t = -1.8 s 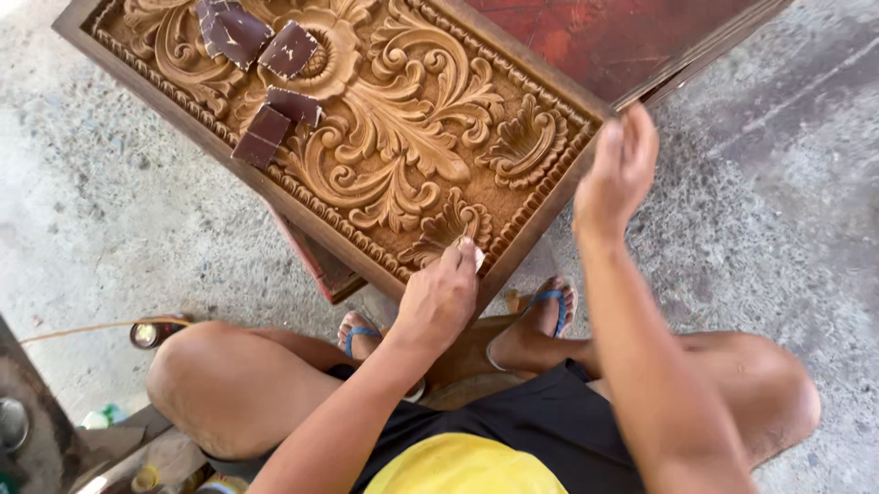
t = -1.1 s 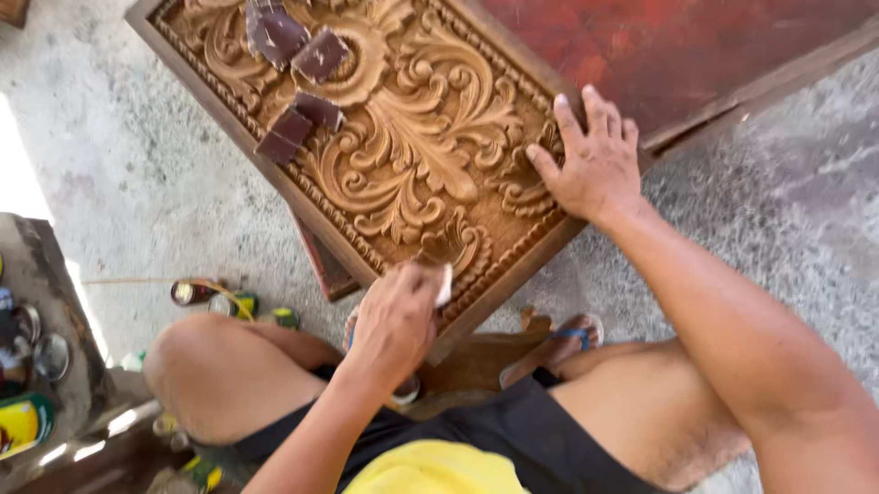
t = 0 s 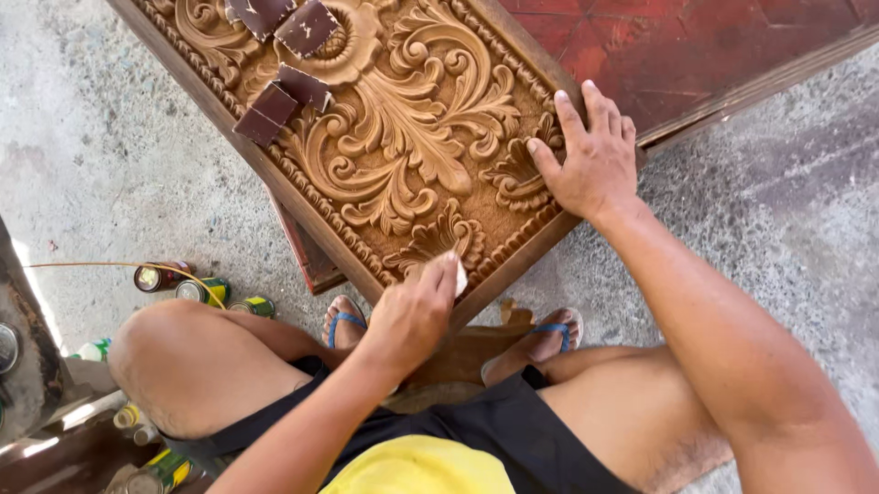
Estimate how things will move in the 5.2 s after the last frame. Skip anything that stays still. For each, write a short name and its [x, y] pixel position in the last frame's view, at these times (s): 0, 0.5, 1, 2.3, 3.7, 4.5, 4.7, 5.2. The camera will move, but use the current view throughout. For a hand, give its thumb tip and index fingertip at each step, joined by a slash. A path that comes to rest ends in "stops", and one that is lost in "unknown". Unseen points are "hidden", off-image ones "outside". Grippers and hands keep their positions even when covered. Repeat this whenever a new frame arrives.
folded piece of brown sandpaper with white backing: [457, 277] [453, 276] [466, 267] [470, 257] [474, 278] [467, 262] [465, 256] [451, 271]
left hand: [449, 279]/[453, 247] [449, 276]/[455, 248] [450, 280]/[457, 251] [447, 277]/[455, 254] [366, 179]/[353, 149] [368, 179]/[365, 173] stops
right hand: [532, 148]/[562, 93] [533, 142]/[565, 89] [536, 146]/[568, 92] [536, 141]/[562, 98] [467, 292]/[441, 273] [465, 297]/[447, 286] [462, 295]/[443, 286] [454, 301]/[431, 286]

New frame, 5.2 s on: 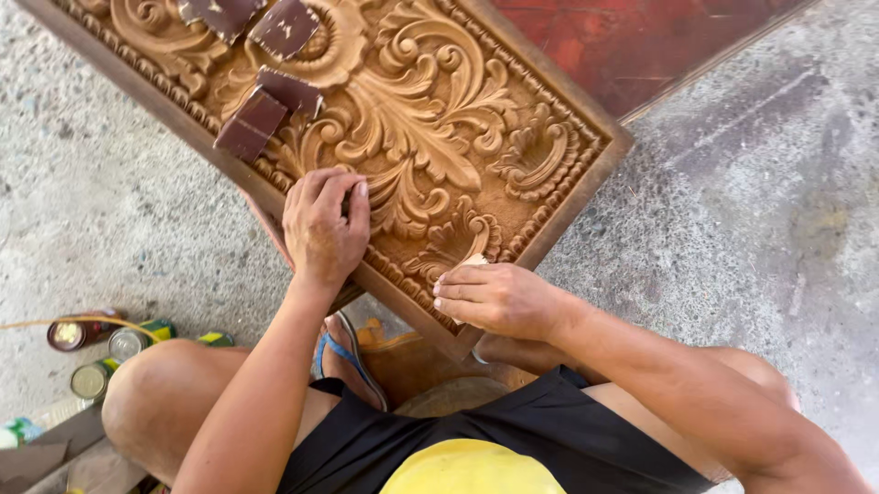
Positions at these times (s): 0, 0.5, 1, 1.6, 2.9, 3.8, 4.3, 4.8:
folded piece of brown sandpaper with white backing: [470, 269] [449, 302] [467, 292] [461, 290] [474, 277] [484, 244] [474, 265] [488, 202]
left hand: [361, 185]/[357, 180] [363, 185]/[358, 181] [364, 186]/[360, 180] [364, 186]/[359, 180] [369, 181]/[364, 178] [373, 180]/[369, 178] [371, 181]/[367, 179] [473, 231]/[476, 228]
right hand: [476, 299]/[453, 287] [479, 286]/[451, 282] [490, 265]/[462, 265] [471, 297]/[448, 292] [501, 260]/[471, 244] [502, 259]/[498, 262] [511, 259]/[489, 257] [502, 208]/[483, 224]

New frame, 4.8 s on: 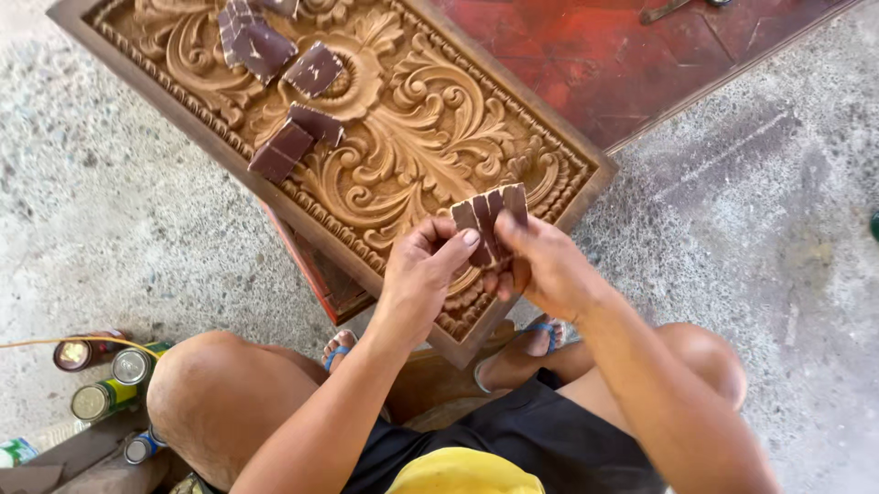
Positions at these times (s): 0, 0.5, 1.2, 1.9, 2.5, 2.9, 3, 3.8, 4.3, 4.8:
folded piece of brown sandpaper with white backing: [489, 222] [456, 291] [431, 282] [446, 285] [439, 258] [474, 245] [483, 249] [462, 237] [472, 254] [509, 215]
left hand: [476, 247]/[478, 245] [448, 306]/[455, 275] [435, 292]/[429, 292] [434, 306]/[429, 304] [442, 263]/[428, 279] [464, 267]/[474, 236] [473, 274]/[487, 234] [477, 275]/[483, 236] [476, 270]/[480, 232] [488, 212]/[466, 174]
right hand: [502, 227]/[484, 242] [529, 191]/[534, 155] [481, 202]/[493, 145] [484, 201]/[497, 143] [486, 201]/[498, 143] [488, 201]/[502, 144] [488, 202]/[503, 144] [489, 200]/[503, 143] [487, 199]/[503, 143] [505, 229]/[482, 211]

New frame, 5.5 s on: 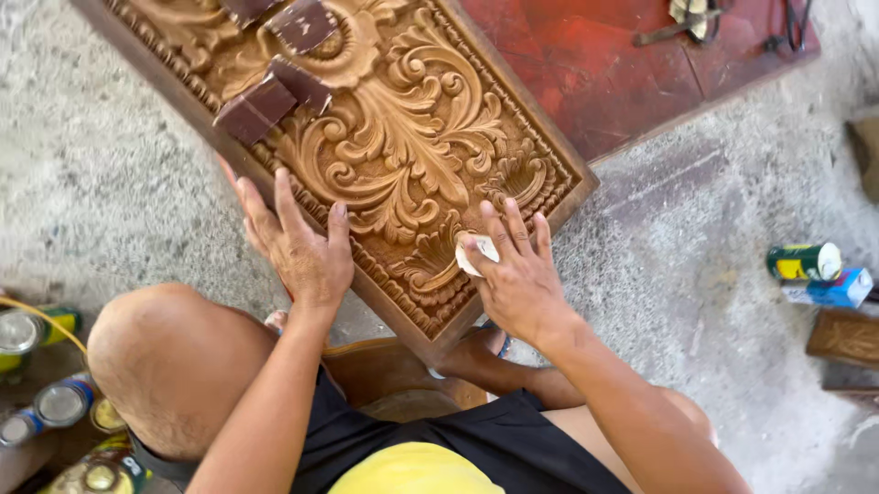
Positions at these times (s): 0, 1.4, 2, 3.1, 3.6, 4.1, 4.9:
folded piece of brown sandpaper with white backing: [475, 252] [435, 271] [434, 266] [452, 243] [421, 287] [439, 276] [426, 277]
left hand: [340, 211]/[275, 176] [347, 187]/[302, 146] [344, 185]/[299, 143] [345, 187]/[300, 144] [343, 190]/[299, 145] [345, 185]/[295, 142] [339, 208]/[298, 175]
right hand: [481, 274]/[466, 241] [454, 290]/[433, 264] [450, 286]/[432, 259] [450, 287]/[432, 265] [436, 295]/[423, 271] [451, 288]/[432, 263] [439, 299]/[442, 282]

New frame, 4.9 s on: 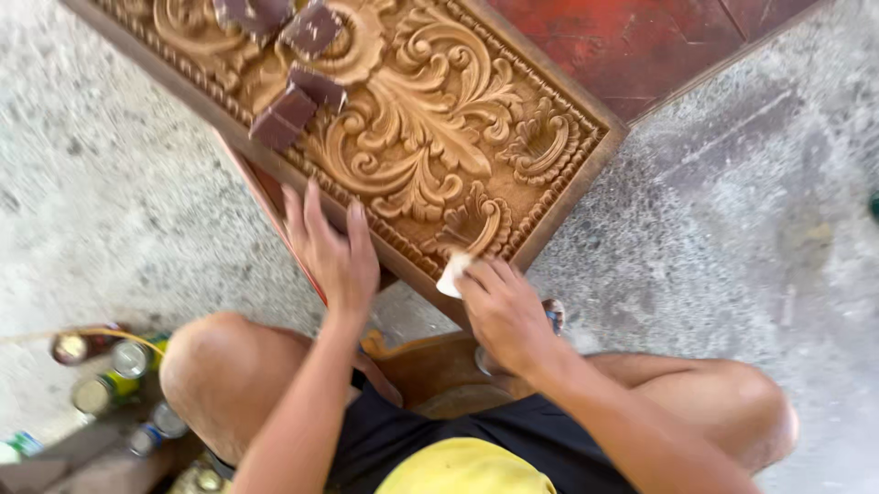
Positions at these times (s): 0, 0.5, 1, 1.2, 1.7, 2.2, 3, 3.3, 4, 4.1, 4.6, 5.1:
folded piece of brown sandpaper with white backing: [453, 273] [439, 257] [416, 250] [433, 255] [473, 258] [484, 237] [502, 211] [506, 229] [473, 271] [447, 285] [454, 269] [517, 273]
left hand: [362, 218]/[321, 192] [414, 298]/[442, 263] [416, 289]/[439, 265] [413, 289]/[440, 263] [468, 283]/[483, 254] [485, 249]/[482, 229] [493, 237]/[500, 216] [483, 233]/[488, 211] [482, 290]/[497, 251] [468, 300]/[480, 263] [443, 301]/[463, 272] [497, 256]/[486, 240]
right hand: [468, 293]/[470, 276] [509, 249]/[513, 222] [508, 197]/[522, 148] [507, 197]/[521, 148] [503, 195]/[520, 147] [502, 193]/[517, 146] [503, 193]/[518, 145] [503, 194]/[517, 148] [505, 192]/[519, 144] [504, 190]/[518, 143] [508, 192]/[523, 142] [526, 271]/[493, 249]

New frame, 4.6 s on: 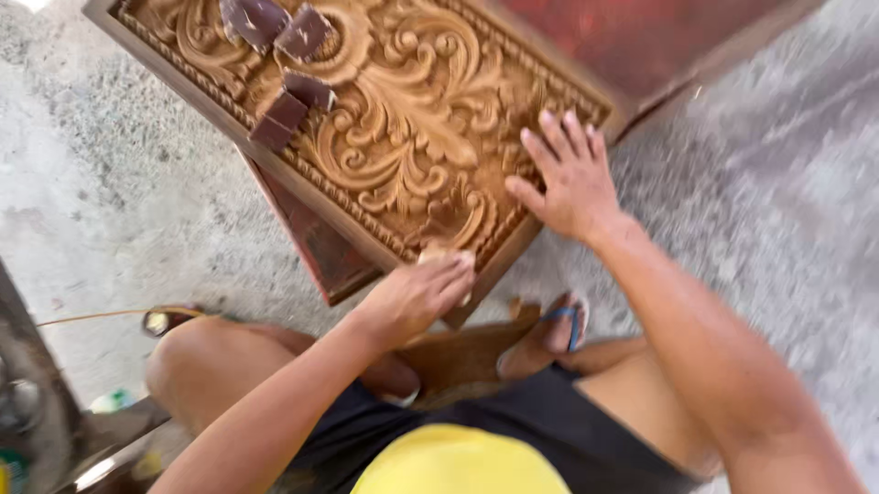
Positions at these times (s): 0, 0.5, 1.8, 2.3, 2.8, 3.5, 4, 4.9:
folded piece of brown sandpaper with white backing: [448, 263] [505, 269] [474, 281] [471, 257] [475, 251] [519, 216] [510, 207] [484, 267]
left hand: [436, 296]/[456, 266] [484, 251]/[479, 234] [408, 208]/[392, 189] [398, 215]/[388, 197] [393, 221]/[387, 201] [397, 217]/[391, 202] [398, 213]/[392, 196] [395, 217]/[393, 204]
right hand: [512, 183]/[529, 129] [508, 267]/[483, 243] [494, 287]/[478, 269] [491, 281]/[466, 266] [493, 244]/[470, 246] [549, 222]/[517, 207] [537, 216]/[512, 189] [511, 260]/[485, 258]

